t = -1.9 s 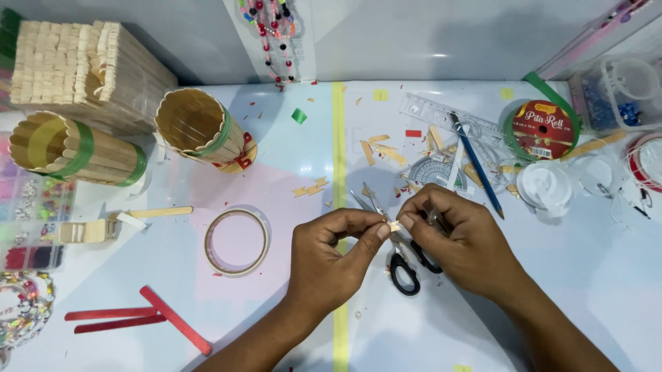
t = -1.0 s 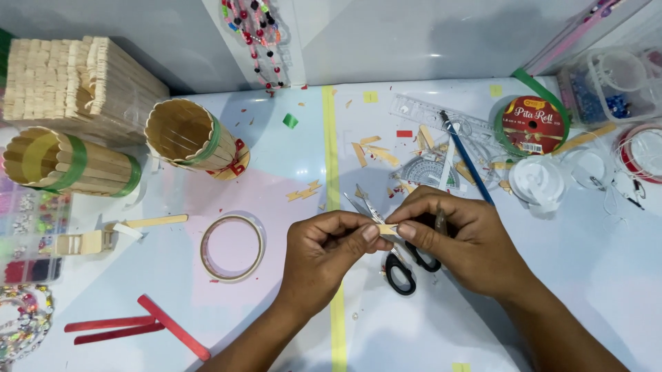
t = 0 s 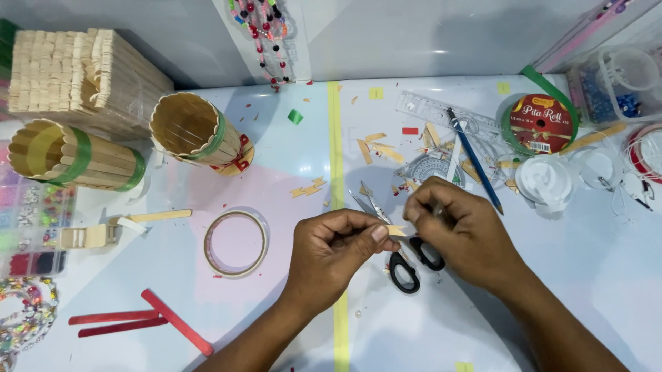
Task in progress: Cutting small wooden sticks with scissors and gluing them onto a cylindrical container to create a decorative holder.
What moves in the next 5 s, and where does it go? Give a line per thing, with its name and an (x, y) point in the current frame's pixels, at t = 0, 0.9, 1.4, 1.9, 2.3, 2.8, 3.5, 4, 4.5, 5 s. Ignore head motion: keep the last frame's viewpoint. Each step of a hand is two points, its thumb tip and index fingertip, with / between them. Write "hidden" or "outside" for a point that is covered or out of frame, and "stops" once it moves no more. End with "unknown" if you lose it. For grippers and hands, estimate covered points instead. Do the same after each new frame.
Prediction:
small notched wooden stick piece: (395, 230) (392, 226) (400, 241) (379, 225) (366, 212) (376, 217) (383, 220) (390, 219) (381, 222) (352, 199)
yellow utility knife: (442, 214) (445, 225) (451, 236) (455, 204) (429, 208) stops
left hand: (383, 231)/(387, 232) (376, 220)/(380, 217) (398, 245)/(395, 221) (375, 225)/(379, 205) (360, 212)/(362, 204) (373, 219)/(372, 210) (375, 220)/(372, 202) (354, 206)/(365, 198) (372, 220)/(374, 225) (342, 200)/(345, 205)
right hand: (411, 211)/(411, 222) (407, 220)/(406, 225) (405, 235)/(405, 240) (429, 199)/(417, 181) (410, 270)/(407, 230) (385, 227)/(383, 232) (391, 225)/(395, 237) (397, 226)/(398, 234) (390, 230)/(385, 232) (400, 277)/(395, 237)

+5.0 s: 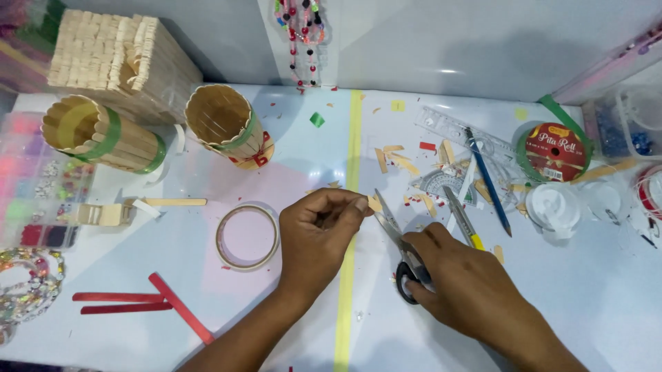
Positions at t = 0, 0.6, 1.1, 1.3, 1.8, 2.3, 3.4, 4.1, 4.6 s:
small notched wooden stick piece: (373, 204) (361, 194) stops
black-handled scissors: (401, 242) (411, 218) (385, 226) (384, 225) stops
left hand: (364, 203)/(367, 208) (349, 192)/(354, 196) (350, 196)/(356, 195) (353, 195)/(358, 198) (355, 197)/(359, 200) (353, 196)/(358, 198) (353, 200)/(360, 205) stops
right hand: (408, 286)/(406, 246) (413, 256)/(408, 219) (389, 271)/(386, 232) (386, 269)/(384, 231) (385, 267)/(382, 231) (386, 263)/(382, 230) (384, 270)/(383, 232) stops

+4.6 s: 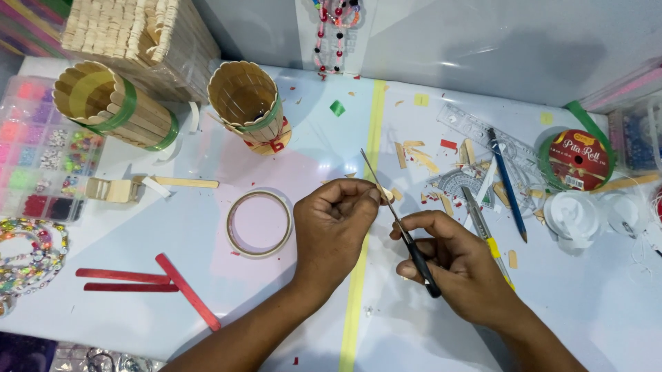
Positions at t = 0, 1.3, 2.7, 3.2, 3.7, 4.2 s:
small notched wooden stick piece: (387, 194) (372, 186) (419, 237) (414, 229) (412, 228) (402, 215)
black-handled scissors: (398, 222) (404, 235) (455, 216) (465, 213) (445, 224) (452, 217)
left hand: (372, 196)/(380, 200) (363, 187)/(367, 190) (413, 233)/(413, 239) (405, 227)/(403, 233) (400, 231)/(404, 236) (394, 212)/(393, 219)
right hand: (399, 268)/(397, 232) (406, 281)/(395, 251) (424, 245)/(440, 235) (430, 236)/(450, 227) (412, 238)/(434, 235) (421, 240)/(437, 232)

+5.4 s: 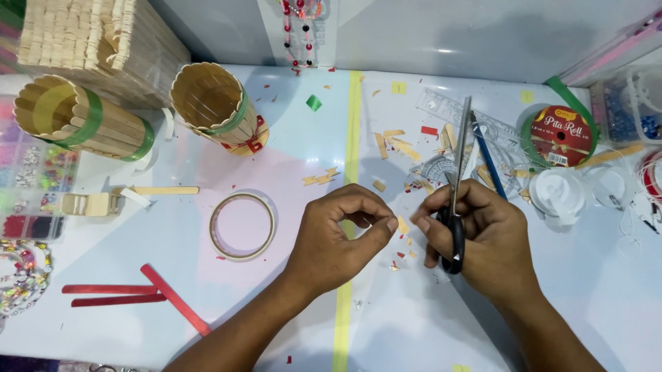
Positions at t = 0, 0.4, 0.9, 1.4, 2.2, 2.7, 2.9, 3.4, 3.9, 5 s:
small notched wooden stick piece: (401, 225) (402, 228) (406, 229) (410, 217) (391, 208) (378, 197) stops
black-handled scissors: (454, 194) (438, 203) (441, 201) (454, 192) (450, 193) (416, 227) (408, 232) (401, 235) (398, 234) (396, 232)
left hand: (392, 222)/(392, 227) (395, 228)/(394, 230) (400, 228)/(395, 229) (401, 228)/(399, 226) (386, 217)/(383, 222) (372, 209)/(371, 208) (372, 210)/(372, 210) (374, 212)/(375, 215) stops
right hand: (418, 221)/(432, 209) (406, 232)/(421, 216) (409, 230)/(423, 219) (415, 217)/(434, 208) (408, 224)/(427, 208) (402, 269)/(400, 250) (396, 276)/(395, 257) (386, 276)/(388, 256) (384, 276)/(387, 256) (381, 272)/(393, 262)

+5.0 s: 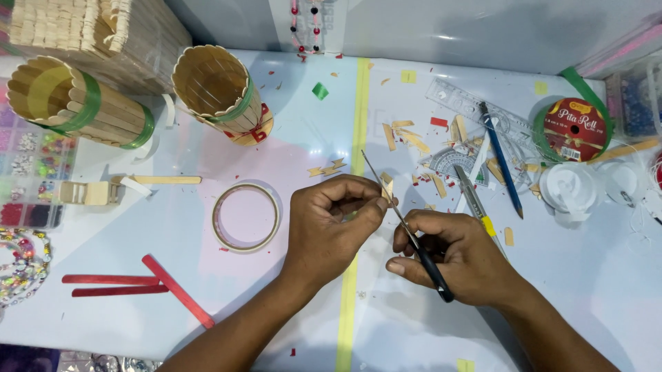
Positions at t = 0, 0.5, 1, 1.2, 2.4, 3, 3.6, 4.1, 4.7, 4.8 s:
small notched wooden stick piece: (388, 190) (386, 190) (389, 195) (388, 196) (425, 246) (449, 272) (405, 199) (425, 209) stops
black-handled scissors: (405, 226) (404, 225) (405, 229) (406, 231) (430, 184) (422, 185) (416, 179) stops
left hand: (381, 204)/(383, 209) (380, 203)/(381, 209) (382, 205)/(381, 208) (380, 204)/(384, 207) (404, 242)/(414, 240) (431, 267)/(433, 269) (397, 207)/(394, 198) (414, 211)/(417, 203) (414, 215)/(414, 208) (412, 218)/(414, 207)
right hand: (390, 267)/(401, 256) (389, 265)/(403, 257) (390, 277)/(398, 258) (390, 279)/(395, 257) (416, 224)/(439, 184) (415, 222)/(440, 203) (427, 203)/(429, 193) (428, 212)/(428, 201) (431, 223)/(427, 221) (430, 224)/(422, 224)

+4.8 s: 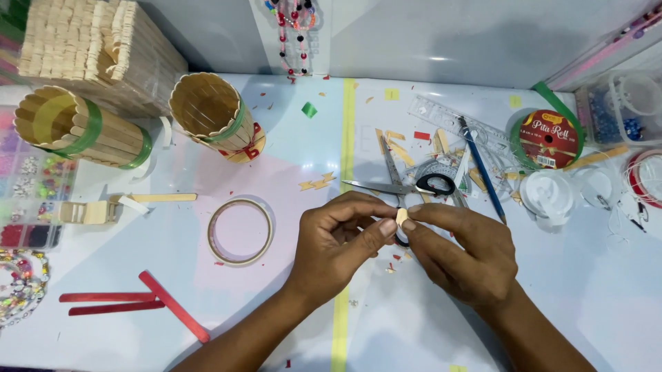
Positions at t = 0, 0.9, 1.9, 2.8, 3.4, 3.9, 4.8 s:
small notched wooden stick piece: (401, 216) (399, 215) (393, 216) (389, 218) (388, 222) (387, 221) (350, 186)
left hand: (392, 224)/(395, 214) (391, 219)/(392, 210) (382, 221)/(382, 223) (384, 218)/(380, 223) (380, 224)/(375, 228) (379, 226)/(375, 229) (337, 183)/(346, 193)
right hand: (411, 230)/(402, 229) (402, 221)/(403, 213) (401, 217)/(399, 210) (398, 219)/(396, 220) (398, 225)/(392, 227) (400, 225)/(394, 229) (405, 213)/(407, 216)

